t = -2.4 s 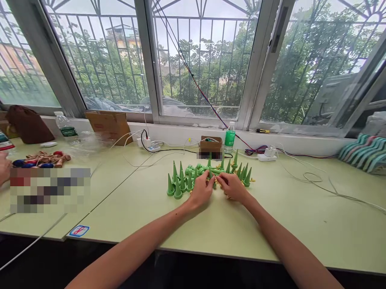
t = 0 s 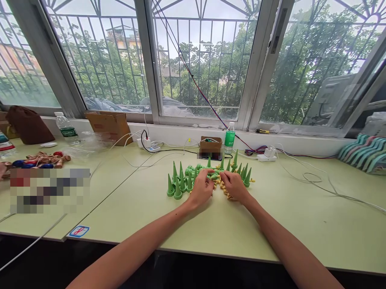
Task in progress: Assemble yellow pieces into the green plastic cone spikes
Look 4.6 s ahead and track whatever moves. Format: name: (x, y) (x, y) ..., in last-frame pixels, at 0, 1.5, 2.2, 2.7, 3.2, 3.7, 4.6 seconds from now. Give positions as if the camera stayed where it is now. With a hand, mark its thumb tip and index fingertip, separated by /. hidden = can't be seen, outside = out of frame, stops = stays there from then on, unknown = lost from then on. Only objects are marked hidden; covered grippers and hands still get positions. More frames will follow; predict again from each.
green plastic cone spike: (214, 176) (215, 175) (215, 179) (216, 174) (215, 175) (217, 174) (220, 184)
left hand: (214, 178)/(216, 174) (220, 179)/(214, 176) (214, 172)/(213, 183) (220, 179)/(217, 182) (218, 179)/(217, 180) (215, 175)/(213, 175) (219, 176)/(215, 181)

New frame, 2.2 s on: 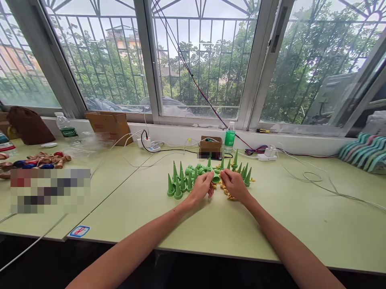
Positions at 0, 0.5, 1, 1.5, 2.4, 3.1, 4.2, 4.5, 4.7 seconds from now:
left hand: (214, 172)/(214, 182) (220, 179)/(217, 182) (218, 179)/(217, 180) (215, 175)/(213, 174) (219, 176)/(215, 181) (220, 181)/(216, 177) (216, 172)/(215, 181) (218, 174)/(214, 183) (220, 177)/(215, 183)

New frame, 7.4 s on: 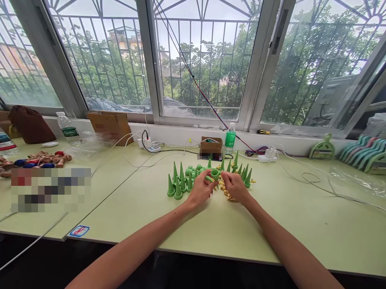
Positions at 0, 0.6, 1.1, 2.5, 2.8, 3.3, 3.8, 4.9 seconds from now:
green plastic cone spike: (215, 176) (215, 177) (216, 177) (218, 184) (218, 184) (215, 176) stops
left hand: (220, 181)/(216, 175) (212, 170)/(214, 179) (219, 177)/(215, 182) (218, 175)/(214, 181) (220, 177)/(214, 179) (221, 181)/(215, 176) (214, 171)/(212, 179) (219, 178)/(216, 178)

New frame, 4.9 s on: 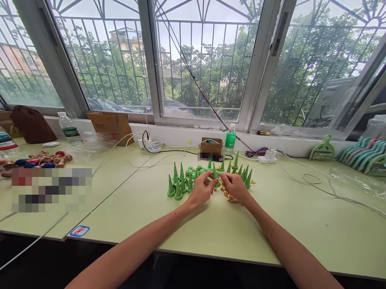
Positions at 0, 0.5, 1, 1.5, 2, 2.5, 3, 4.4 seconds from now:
green plastic cone spike: (216, 175) (217, 172) (217, 176) (219, 181) (219, 187) (217, 181) stops
left hand: (219, 179)/(216, 178) (216, 176)/(214, 175) (213, 171)/(212, 183) (217, 173)/(214, 185) (220, 177)/(214, 179) (219, 178)/(215, 174) (218, 176)/(214, 174) (216, 173)/(218, 185)

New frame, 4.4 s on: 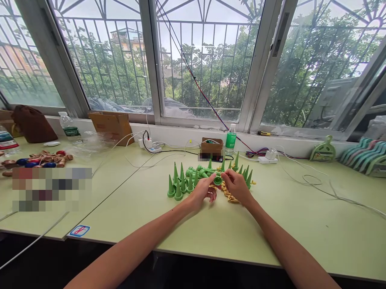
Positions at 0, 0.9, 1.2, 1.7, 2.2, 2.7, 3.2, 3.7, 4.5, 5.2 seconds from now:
left hand: (216, 173)/(219, 185) (224, 184)/(218, 184) (221, 182)/(220, 183) (217, 179)/(219, 180) (215, 175)/(213, 175) (216, 173)/(214, 185) (222, 181)/(216, 183) (222, 183)/(217, 177) (214, 172)/(216, 182) (221, 179)/(216, 183)

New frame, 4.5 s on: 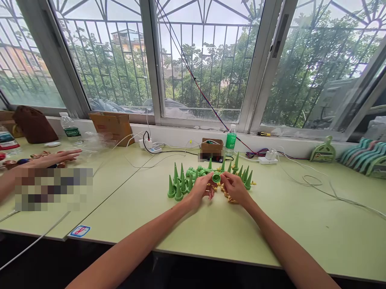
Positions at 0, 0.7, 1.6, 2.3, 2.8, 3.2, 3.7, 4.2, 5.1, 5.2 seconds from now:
green plastic cone spike: (216, 177) (218, 178) (217, 178) (217, 180) (221, 187) (218, 178) (218, 176) (217, 180) (217, 177) (217, 177)
left hand: (214, 172)/(216, 182) (221, 179)/(217, 184) (220, 182)/(219, 183) (215, 172)/(214, 186) (222, 181)/(216, 186) (222, 184)/(219, 178) (212, 173)/(213, 180) (216, 175)/(216, 186) (220, 183)/(220, 181) (220, 182)/(219, 179)

